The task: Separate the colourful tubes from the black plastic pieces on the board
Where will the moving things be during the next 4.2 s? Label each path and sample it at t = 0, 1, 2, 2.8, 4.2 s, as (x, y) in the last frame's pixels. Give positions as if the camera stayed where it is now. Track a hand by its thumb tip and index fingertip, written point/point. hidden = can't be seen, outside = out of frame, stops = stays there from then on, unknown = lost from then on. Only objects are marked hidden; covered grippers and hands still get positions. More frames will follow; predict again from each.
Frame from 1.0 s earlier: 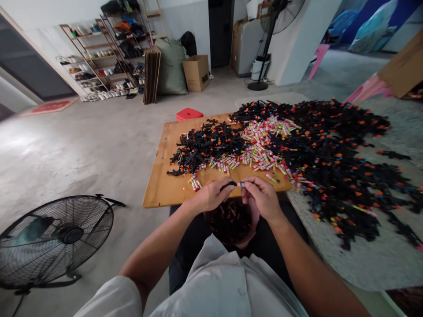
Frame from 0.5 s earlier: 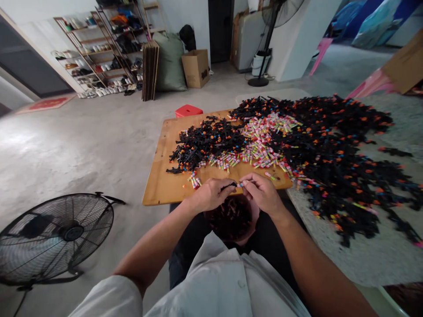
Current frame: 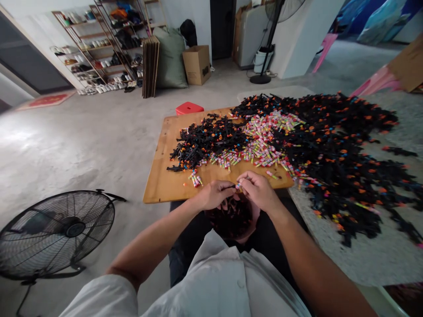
black plastic toy piece: hidden hidden (204, 166) (215, 168) hidden
left hand: (238, 188)/(238, 195) (199, 166)/(193, 163) (207, 164)/(208, 163) (222, 165)/(218, 163) (178, 171)/(180, 164)
right hand: (240, 180)/(239, 183) (226, 167)/(228, 165) (227, 170)/(230, 171) (230, 175)/(225, 172) (217, 184)/(215, 186)

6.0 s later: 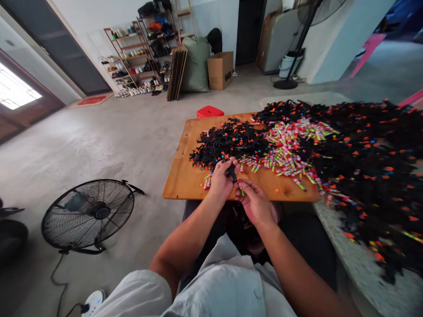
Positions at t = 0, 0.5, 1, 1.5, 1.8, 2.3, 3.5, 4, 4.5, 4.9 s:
black plastic toy piece: (231, 172) (233, 171) (234, 170) (238, 174) (238, 176) (237, 194) hidden hidden hidden hidden
small colourful tube: (241, 190) (244, 190) (243, 192) (244, 189) (247, 190) (255, 199) hidden hidden hidden hidden
black plastic toy piece: hidden hidden hidden hidden hidden hidden (220, 174) (226, 175) (230, 176) (232, 183)
small colourful tube: hidden hidden hidden hidden hidden hidden (235, 169) (243, 173) (243, 177) (243, 182)
left hand: (231, 161)/(228, 162) (233, 161)/(230, 157) (230, 160)/(228, 157) (236, 162)/(233, 157) (233, 164)/(233, 164) (213, 175)/(213, 174) (224, 183)/(224, 171) (232, 175)/(235, 170) (237, 178)/(242, 177) (239, 185)/(239, 192)
right hand: (240, 184)/(240, 183) (244, 183)/(244, 181) (243, 187)/(243, 187) (247, 186)/(247, 188) (249, 187)/(248, 187) (255, 198)/(255, 199) (232, 169)/(233, 170) (243, 173)/(240, 172) (244, 178)/(241, 177) (244, 181)/(241, 181)

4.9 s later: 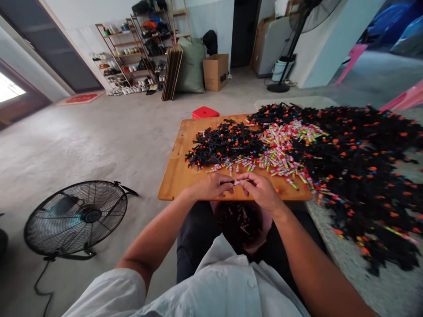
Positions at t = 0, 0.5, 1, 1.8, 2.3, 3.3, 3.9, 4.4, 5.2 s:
black plastic toy piece: hidden hidden hidden (228, 177) (228, 183) (231, 189) (229, 188) (229, 189) hidden
small colourful tube: hidden hidden (212, 180) (249, 172) (243, 177) (243, 177) (244, 179) (243, 179) hidden
left hand: (235, 186)/(236, 192) (194, 161)/(195, 160) (205, 164)/(205, 162) (227, 182)/(225, 178) (232, 180)/(229, 187) (234, 184)/(232, 190) (235, 182)/(234, 189) (235, 185)/(233, 194) (189, 160)/(186, 156)
right hand: (240, 181)/(237, 181) (235, 195)/(234, 199) (215, 183)/(212, 180) (241, 172)/(246, 171) (237, 178)/(239, 176) (238, 180)/(241, 183) (239, 180)/(241, 184) (237, 181)/(240, 185) (226, 186)/(224, 188)

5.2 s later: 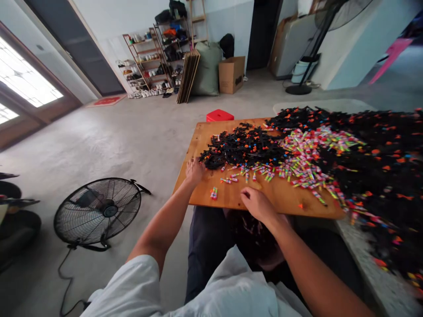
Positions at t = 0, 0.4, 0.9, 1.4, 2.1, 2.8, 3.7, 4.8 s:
black plastic toy piece: hidden hidden hidden (232, 187) (237, 191) (239, 198) hidden hidden
small colourful tube: hidden hidden (219, 189) (238, 179) (249, 189) (250, 198) hidden hidden
small colourful tube: hidden hidden hidden hidden hidden hidden (212, 190) (246, 186)
right hand: (242, 195)/(240, 197) (215, 191)/(217, 190) (216, 190)/(219, 189) (241, 179)/(240, 176) (254, 189)/(249, 189) (254, 196)/(250, 201) (220, 193)/(223, 198) (244, 180)/(247, 182)

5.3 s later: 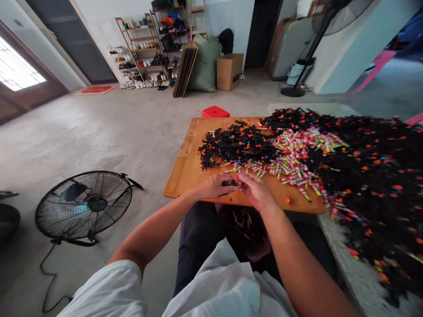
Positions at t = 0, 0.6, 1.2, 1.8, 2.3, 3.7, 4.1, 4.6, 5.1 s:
black plastic toy piece: (229, 182) (230, 188) (232, 196) (234, 201) hidden hidden hidden hidden hidden
small colourful tube: (240, 182) (239, 187) (241, 195) (242, 203) hidden hidden hidden hidden hidden
black plastic toy piece: hidden hidden hidden hidden (207, 163) (227, 181) (228, 184) (229, 185) (232, 192)
small colourful tube: hidden hidden hidden hidden hidden (238, 179) (239, 183) (239, 185) (243, 193)
left hand: (238, 190)/(236, 190) (235, 193)/(236, 193) (237, 204)/(235, 205) (237, 209)/(232, 209) (207, 161)/(203, 158) (238, 190)/(234, 191) (237, 193)/(233, 193) (236, 194)/(232, 194) (241, 204)/(240, 202)
right hand: (240, 175)/(239, 177) (239, 183)/(235, 182) (240, 194)/(235, 195) (239, 202)/(236, 203) (249, 209)/(248, 215) (242, 180)/(236, 177) (243, 182)/(236, 180) (242, 184)/(235, 181) (246, 194)/(240, 192)

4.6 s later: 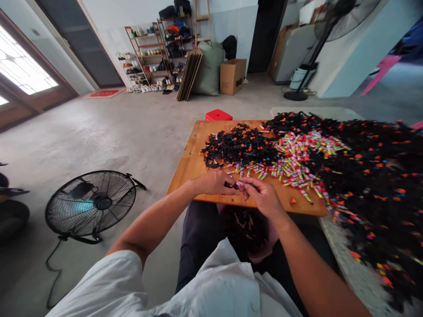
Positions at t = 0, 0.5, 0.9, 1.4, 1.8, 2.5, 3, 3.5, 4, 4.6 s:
black plastic toy piece: (231, 185) (234, 191) (238, 195) (240, 197) (241, 199) (242, 198) (243, 197) (244, 201) (251, 206) (252, 212)
small colourful tube: (241, 185) (244, 193) (247, 196) (250, 198) (251, 200) (254, 197) (253, 196) (254, 201) (259, 204) (260, 211)
left hand: (238, 193)/(234, 193) (242, 203)/(241, 201) (246, 205)/(244, 200) unknown
right hand: (243, 184)/(237, 181) (247, 194)/(241, 192) (251, 199)/(246, 194) (254, 200)/(249, 195) (255, 206)/(252, 198) (259, 196)/(252, 196) (258, 195)/(252, 195) (260, 202)/(253, 199) (264, 209)/(259, 203) (265, 212)/(259, 208)

